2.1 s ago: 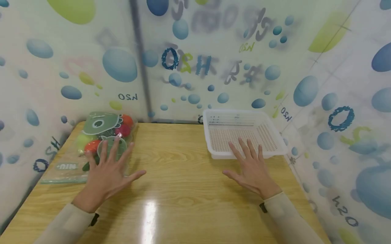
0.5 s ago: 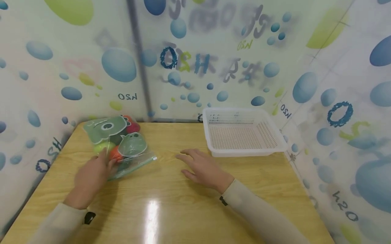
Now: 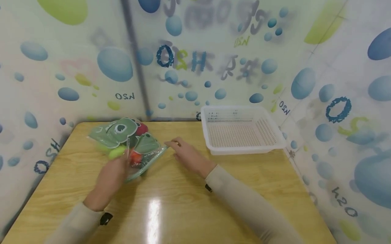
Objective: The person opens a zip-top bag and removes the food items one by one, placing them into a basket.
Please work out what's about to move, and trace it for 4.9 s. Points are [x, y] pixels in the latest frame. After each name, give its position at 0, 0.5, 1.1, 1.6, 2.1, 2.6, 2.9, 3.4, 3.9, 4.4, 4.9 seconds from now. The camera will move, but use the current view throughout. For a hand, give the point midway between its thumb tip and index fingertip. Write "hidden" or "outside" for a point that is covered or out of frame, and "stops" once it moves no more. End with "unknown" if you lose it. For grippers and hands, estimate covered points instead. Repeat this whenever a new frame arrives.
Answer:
clear zip-top bag with green dinosaur print: [129, 145] [146, 146] [154, 145] [150, 145] [149, 144] [149, 145] [149, 145] [150, 143] [150, 143] [155, 143] [158, 142]
left hand: [126, 159] [148, 158] [150, 151] [179, 155] [181, 153] [180, 154] [178, 155] [170, 158] [159, 165] [146, 170] [137, 175]
right hand: [166, 149] [183, 151] [188, 151] [185, 147] [183, 148] [182, 152] [182, 152] [185, 148] [187, 146] [194, 138] [197, 135]

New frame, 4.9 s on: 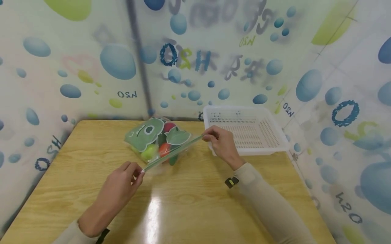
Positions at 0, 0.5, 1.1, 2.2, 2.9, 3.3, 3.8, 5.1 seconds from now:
dark green cucumber: [173, 157] [173, 157] [173, 157] hidden [174, 151] [176, 148] [178, 148] [209, 139]
left hand: [139, 174] [160, 162] [171, 149] [159, 138] [159, 140] stops
right hand: [200, 136] [199, 136] [197, 138] [169, 155] [172, 155] [172, 148] [175, 156] [221, 139]

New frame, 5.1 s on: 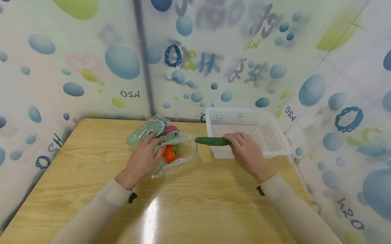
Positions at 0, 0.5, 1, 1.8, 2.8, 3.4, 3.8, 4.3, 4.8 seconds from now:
dark green cucumber: [213, 141] [243, 127] [257, 134] [256, 134] [258, 139] stops
right hand: [224, 141] [248, 134] [259, 137] [252, 135] [191, 151] [171, 153] [166, 148] [165, 152] [166, 154]

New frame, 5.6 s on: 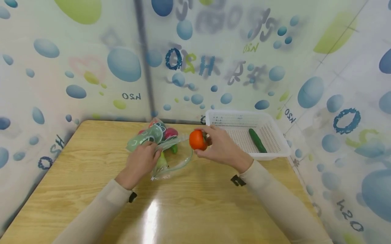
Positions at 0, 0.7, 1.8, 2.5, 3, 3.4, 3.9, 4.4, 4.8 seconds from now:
red-orange tomato: [198, 140] [243, 140] [245, 142] stops
green pear: [161, 161] [161, 161] [161, 161] [162, 155] [164, 154] [165, 153] [168, 153] [176, 143] [199, 124]
right hand: [192, 142] [238, 141] [169, 154] [158, 152] [159, 152] [161, 154] [163, 152] [173, 144] [193, 125]

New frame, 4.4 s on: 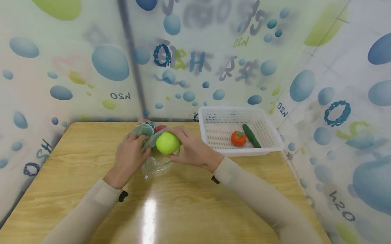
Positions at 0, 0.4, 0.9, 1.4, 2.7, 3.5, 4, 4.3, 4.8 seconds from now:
green pear: [167, 143] [190, 123] [222, 116] [231, 123] [230, 130] stops
right hand: [164, 144] [185, 124] [216, 115] [227, 123] [172, 152] [153, 153] [145, 149] [144, 153] [146, 153]

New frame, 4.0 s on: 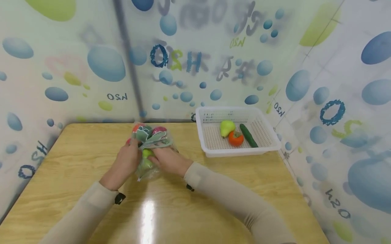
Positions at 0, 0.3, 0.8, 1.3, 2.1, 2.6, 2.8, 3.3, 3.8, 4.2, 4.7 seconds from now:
green pear: [147, 157] [149, 156] [150, 159] [151, 158] [158, 155] [166, 156] [172, 154] [188, 147] [205, 132] [217, 125] [215, 128]
left hand: [136, 146] [136, 147] [138, 148] [138, 148] [137, 148] [138, 148] [138, 148] [142, 146] stops
right hand: [142, 150] [141, 154] [143, 154] [145, 155] [154, 153] [161, 155] [167, 154] [185, 146] [203, 131] [211, 124] [210, 128]

